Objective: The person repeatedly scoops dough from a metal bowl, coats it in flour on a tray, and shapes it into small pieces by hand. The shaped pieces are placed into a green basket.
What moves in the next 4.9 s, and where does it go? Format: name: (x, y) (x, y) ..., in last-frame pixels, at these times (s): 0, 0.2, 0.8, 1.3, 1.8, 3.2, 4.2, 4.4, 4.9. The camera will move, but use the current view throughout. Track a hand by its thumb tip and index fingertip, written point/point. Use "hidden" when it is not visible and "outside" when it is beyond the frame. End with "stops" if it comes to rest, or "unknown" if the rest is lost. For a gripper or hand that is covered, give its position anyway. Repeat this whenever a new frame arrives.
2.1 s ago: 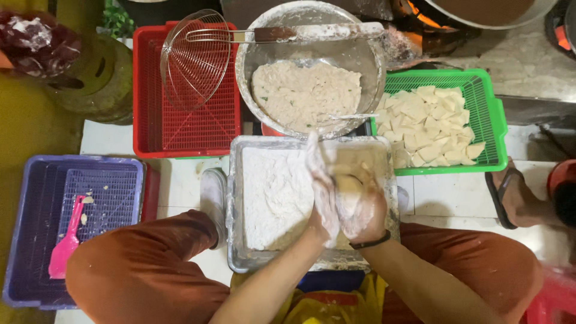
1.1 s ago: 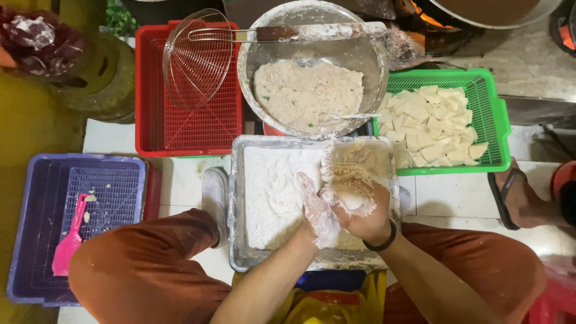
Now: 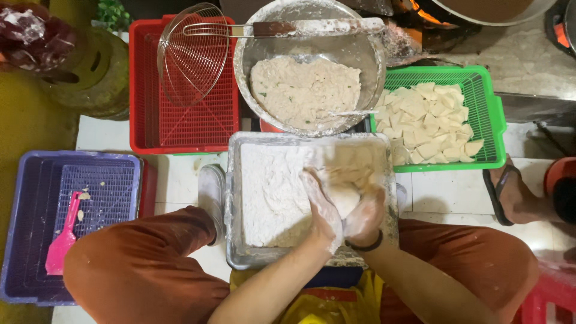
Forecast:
floured dough ball: (342, 199) (337, 196) (357, 166) (363, 169) (353, 171) (341, 199) (320, 179) (344, 155) outside
left hand: (300, 201)/(311, 146) (278, 176)/(317, 138) (348, 178)/(332, 153) (348, 183)/(337, 147) (351, 178)/(344, 149) (298, 170)/(318, 149) (292, 163)/(293, 150) (304, 167)/(291, 155) (332, 198)/(316, 178)
right hand: (352, 195)/(365, 180) (343, 214)/(336, 185) (385, 174)/(349, 179) (384, 155)/(367, 158) (367, 162)/(355, 161) (356, 198)/(350, 187) (349, 176)/(335, 175) (367, 161)/(354, 157) outside

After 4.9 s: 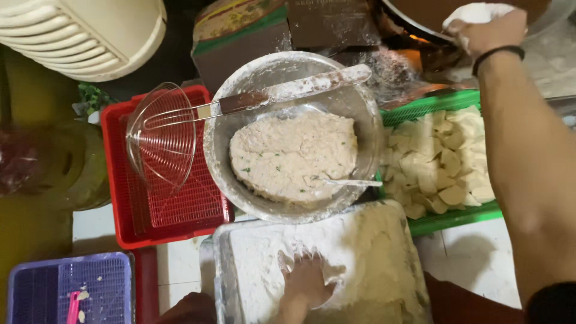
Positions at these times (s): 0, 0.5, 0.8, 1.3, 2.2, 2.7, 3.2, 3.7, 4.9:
floured dough ball: hidden hidden hidden hidden (288, 299) (306, 294) (294, 277) (284, 265) (295, 317)
metal spoon: (349, 182) (349, 182) (328, 179) (326, 206) (334, 249) (341, 286) (340, 175) (343, 188) (343, 188)
left hand: (339, 288)/(317, 257) (339, 282)/(317, 255) (340, 282)/(314, 257) (323, 278)/(318, 264) (270, 276)/(288, 271) (306, 283)/(319, 278) (296, 268)/(308, 260) (280, 255)/(296, 253) (256, 299)/(309, 306)

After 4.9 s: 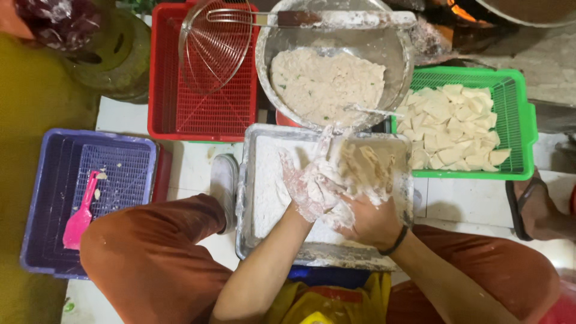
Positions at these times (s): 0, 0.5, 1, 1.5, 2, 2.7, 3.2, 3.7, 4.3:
floured dough ball: (324, 178) (322, 178) (316, 177) (315, 175) (324, 176) (325, 175) (329, 175) (316, 175) (335, 172)
pale cut slice of filling: hidden hidden hidden hidden hidden hidden (438, 96) (333, 169) hidden
left hand: (305, 147)/(352, 147) (292, 143)/(348, 134) (285, 145)/(335, 125) (279, 147)/(320, 124) (291, 144)/(326, 125) (295, 142)/(326, 124) (308, 140)/(337, 121) (295, 140)/(319, 119) (326, 156)/(326, 155)
right hand: (320, 229)/(325, 186) (329, 235)/(333, 206) (333, 238)/(334, 215) (332, 239)/(329, 204) (427, 123)/(438, 126) (412, 131)/(440, 119) (452, 104)/(448, 104) (337, 192)/(348, 180) (353, 173)/(343, 165)

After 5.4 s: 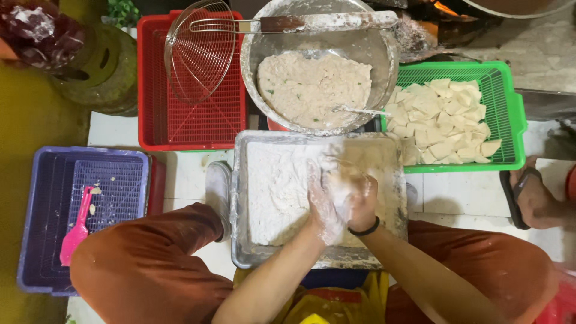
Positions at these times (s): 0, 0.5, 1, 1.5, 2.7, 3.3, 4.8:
floured dough ball: (339, 185) (345, 188) (340, 179) (349, 181) (357, 165) (362, 172) (365, 171)
left hand: (317, 166)/(343, 160) (312, 171)/(318, 153) (318, 191)/(330, 147) (305, 179)/(350, 164) (314, 159)/(342, 145) (334, 175)/(346, 164) (360, 202)/(363, 174)
right hand: (361, 183)/(352, 184) (327, 183)/(333, 177) (373, 182)/(364, 179) (352, 186)/(371, 160) (353, 174)/(355, 169) (363, 164)/(361, 159) (375, 150)/(358, 143)

